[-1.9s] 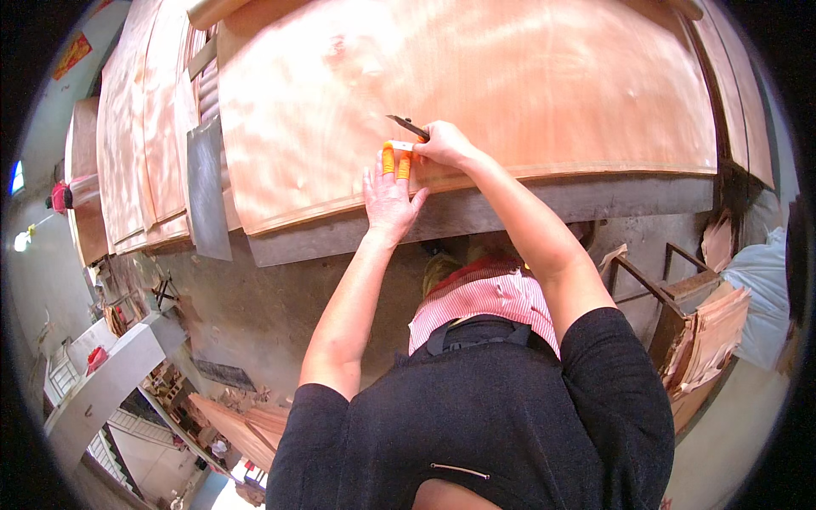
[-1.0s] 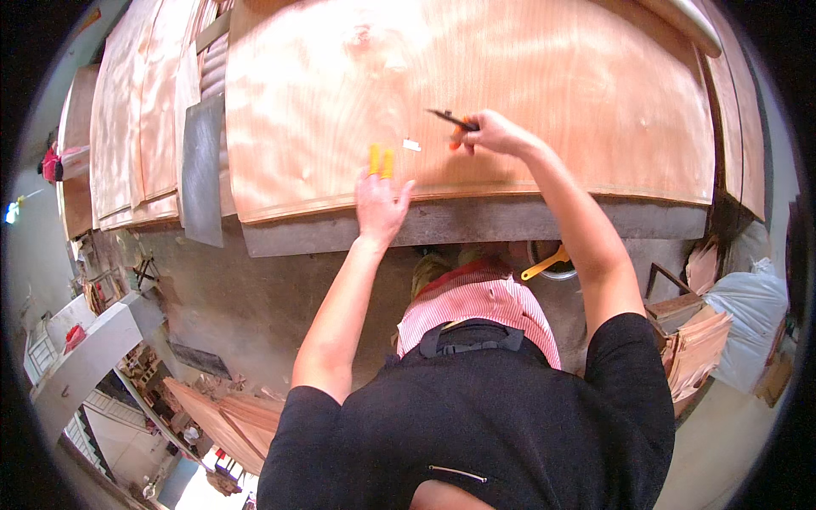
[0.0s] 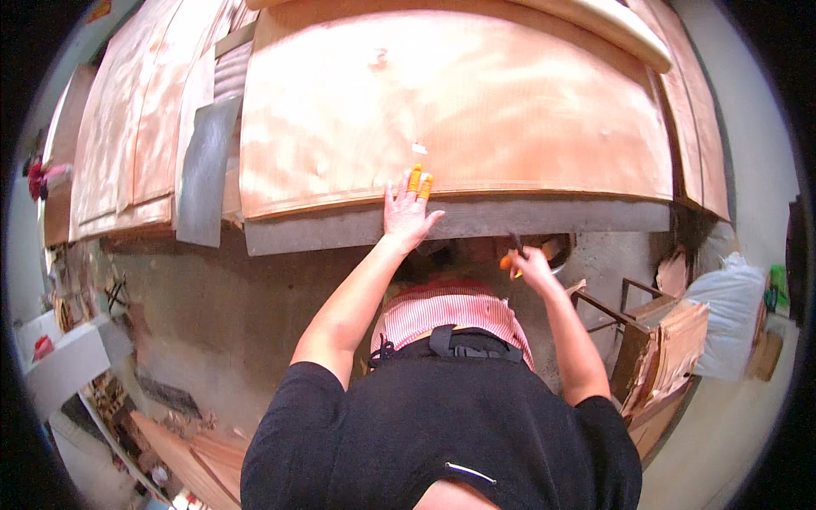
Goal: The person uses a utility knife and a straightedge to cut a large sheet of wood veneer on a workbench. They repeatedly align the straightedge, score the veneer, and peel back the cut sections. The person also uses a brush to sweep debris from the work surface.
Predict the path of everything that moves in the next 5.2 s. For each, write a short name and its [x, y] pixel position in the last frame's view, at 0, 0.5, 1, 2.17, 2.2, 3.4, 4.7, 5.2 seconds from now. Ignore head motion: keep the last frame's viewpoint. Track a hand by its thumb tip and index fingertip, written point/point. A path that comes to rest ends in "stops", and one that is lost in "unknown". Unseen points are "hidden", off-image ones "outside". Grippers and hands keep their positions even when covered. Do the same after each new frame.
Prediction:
black utility knife: [516, 242] [506, 318] [539, 346] [639, 300] [642, 289] [699, 39] [675, 100] [682, 112]
large wood veneer sheet: hidden outside outside outside outside outside [549, 20] [587, 27]
left hand: [443, 213]/[428, 175] [416, 292]/[413, 261] [509, 329]/[510, 311] [630, 206]/[636, 187] [630, 206]/[637, 187] [604, 165]/[593, 154] unknown
right hand: [510, 253]/[506, 264] [502, 330]/[497, 335] [533, 354]/[527, 356] [637, 297]/[632, 299] [639, 290]/[634, 291] [695, 35]/[688, 29] [672, 85]/[669, 85] [679, 102]/[679, 108]

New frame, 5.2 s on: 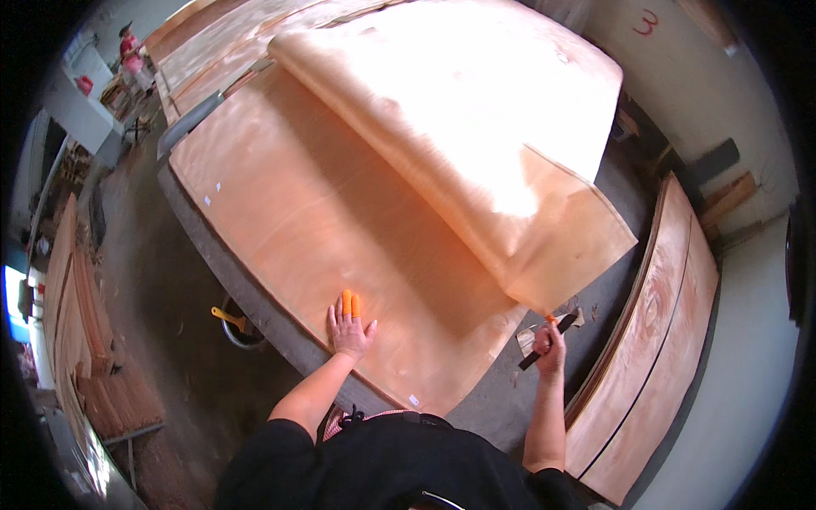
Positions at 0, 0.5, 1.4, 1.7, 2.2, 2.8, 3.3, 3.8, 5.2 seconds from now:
black utility knife: [548, 339] [510, 352] [499, 385] [494, 375] [492, 412] [496, 397] [641, 256] [681, 331] [536, 445]
long white tape strip: hidden hidden hidden hidden hidden [688, 49] [565, 279] [593, 332] [475, 471]
large wood veneer sheet: [446, 172] [437, 190] [363, 252] [346, 238] stops
left hand: [373, 321]/[353, 297] [516, 211]/[548, 175] [369, 403]/[367, 386] [428, 354]/[431, 331] [715, 36]/[672, 2] [666, 88]/[665, 88] [486, 352]/[484, 355] [472, 241]/[484, 247] [369, 368]/[365, 340]
right hand: [554, 323]/[548, 331] [512, 334]/[507, 335] [503, 373]/[500, 373] [497, 361]/[492, 363] [497, 401]/[494, 398] [502, 383]/[498, 379] [650, 242]/[630, 218] [686, 312]/[680, 297] [505, 455]/[500, 436]

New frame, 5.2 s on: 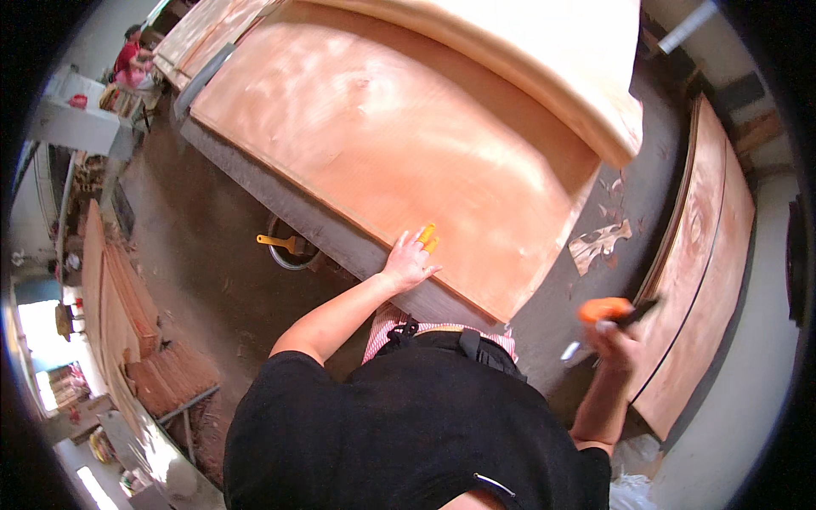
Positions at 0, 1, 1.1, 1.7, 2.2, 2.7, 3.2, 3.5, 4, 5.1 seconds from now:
black utility knife: [634, 315] [419, 221] [415, 227] [455, 255] [374, 217] [354, 182] [385, 152] [384, 150] [443, 150] [278, 353]
long white tape strip: [576, 349] [398, 261] [395, 265] [423, 293] [373, 245] [357, 210] [389, 186] [392, 194] [417, 204] [246, 363]
left hand: [437, 264]/[431, 235] [344, 183]/[322, 159] [344, 183]/[322, 158] [335, 181]/[319, 159] [335, 184]/[321, 166] [329, 198]/[324, 180] [333, 191]/[333, 181] [362, 174]/[362, 156] [362, 171]/[367, 161] [246, 292]/[251, 285]
right hand: [604, 328]/[596, 309] [405, 230]/[399, 230] [400, 239]/[396, 239] [445, 276]/[438, 283] [359, 225]/[358, 234] [341, 190]/[345, 195] [373, 159]/[374, 166] [373, 161]/[379, 169] [429, 155]/[429, 164] [279, 360]/[277, 350]

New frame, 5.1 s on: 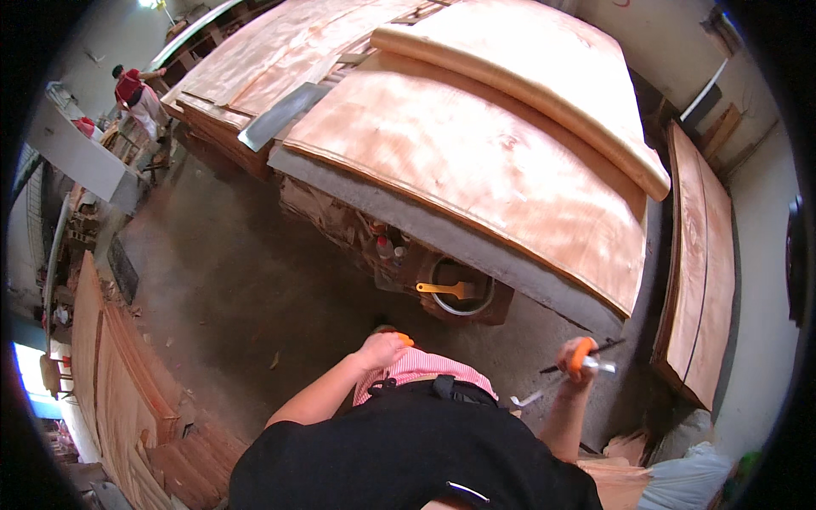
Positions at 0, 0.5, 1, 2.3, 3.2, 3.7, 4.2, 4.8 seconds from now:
black utility knife: [584, 356] [475, 226] [448, 180] [466, 136] [528, 236] [496, 206] [461, 197] [442, 211]
long white tape strip: [542, 389] [448, 258] [435, 223] [453, 186] [473, 203] [454, 206] [402, 198] [390, 211]
left hand: [406, 351]/[409, 343] [321, 262]/[327, 259] [406, 200]/[409, 182] [450, 158]/[450, 136] [399, 163]/[412, 145] [338, 170]/[355, 149] [334, 166]/[349, 152] [380, 125]/[390, 110]
right hand: [591, 358]/[575, 357] [460, 229]/[456, 235] [437, 189]/[439, 198] [456, 144]/[459, 151] [521, 221]/[525, 228] [513, 197]/[505, 196] [451, 194]/[452, 197] [431, 207]/[435, 210]

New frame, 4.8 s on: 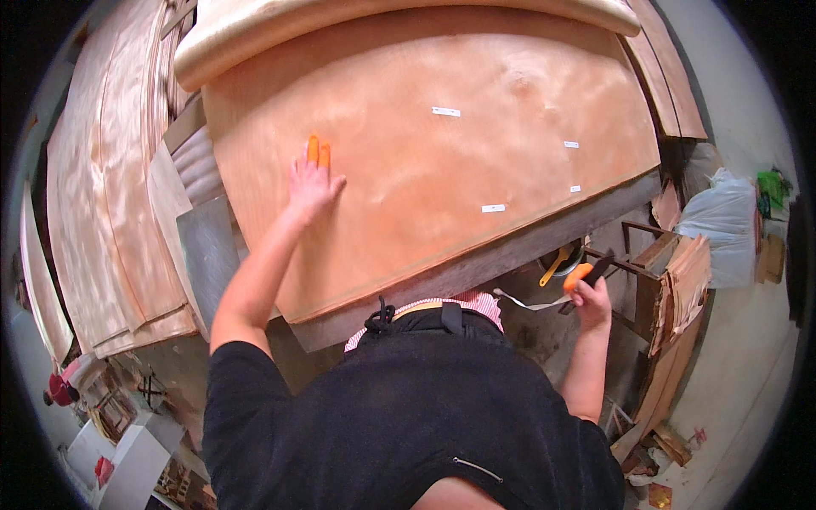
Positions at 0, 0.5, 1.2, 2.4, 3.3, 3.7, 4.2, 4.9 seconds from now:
black utility knife: [589, 280] [440, 203] [465, 237] [473, 249] [495, 257] [565, 276] [623, 299] [495, 210]
long white tape strip: [535, 306] [450, 254] [452, 271] [453, 256] [471, 262] [489, 297] [578, 314] [522, 248]
large wood veneer sheet: [383, 5] [383, 5] [383, 5] outside [377, 8] [395, 53] [406, 112] [426, 127]
left hand: [339, 176]/[324, 146] [331, 286]/[311, 252] [339, 299]/[330, 275] [185, 61]/[161, 68] [119, 100]/[158, 76] [153, 239]/[191, 205] [368, 215]/[351, 192] [452, 250]/[420, 233]
right hand: [577, 282]/[573, 275] [431, 220]/[428, 222] [450, 247]/[452, 251] [461, 258]/[453, 259] [481, 263]/[471, 265] [549, 289]/[535, 280] [609, 312]/[602, 302] [496, 229]/[494, 231]

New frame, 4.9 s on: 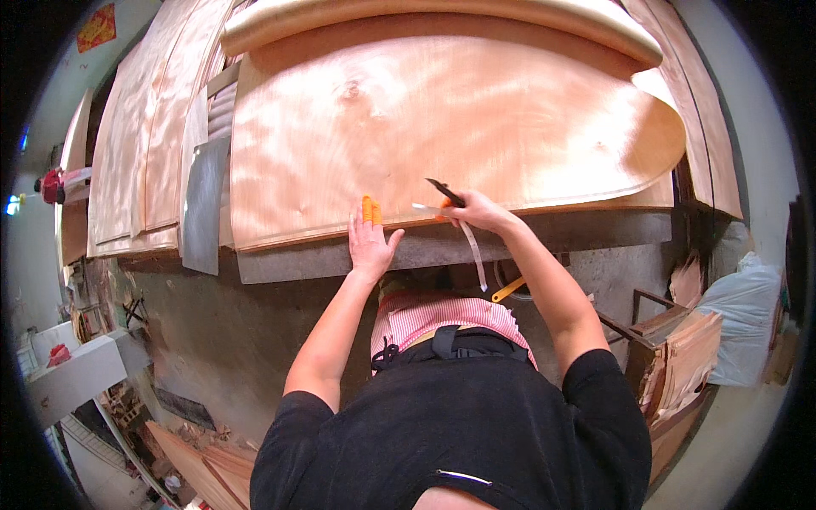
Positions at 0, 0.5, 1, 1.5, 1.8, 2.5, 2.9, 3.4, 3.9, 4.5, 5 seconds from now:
black utility knife: [447, 194] [414, 195] [438, 148] [439, 145] [457, 120] [371, 196] [403, 130] [517, 269] [580, 380] [630, 363] [682, 266]
long white tape strip: [472, 242] [446, 235] [459, 204] [459, 188] [464, 163] [367, 214] [393, 153] [488, 257] [566, 367] [624, 347] [673, 265]
left hand: [401, 230]/[373, 205] [427, 243]/[401, 208] [423, 244]/[403, 211] [436, 183]/[415, 151] [437, 184]/[417, 153] [386, 247]/[351, 216] [373, 249]/[353, 220] [359, 258]/[341, 229] [487, 340]/[492, 311] [602, 299]/[607, 277] [636, 227]/[631, 197]
right hand: [443, 213]/[444, 217] [415, 212]/[422, 216] [438, 166]/[439, 172] [436, 155]/[445, 161] [453, 140]/[458, 145] [372, 210]/[382, 212] [402, 151]/[408, 158] [502, 264]/[495, 267] [572, 371]/[565, 370] [627, 352]/[622, 352] [677, 268]/[671, 269]

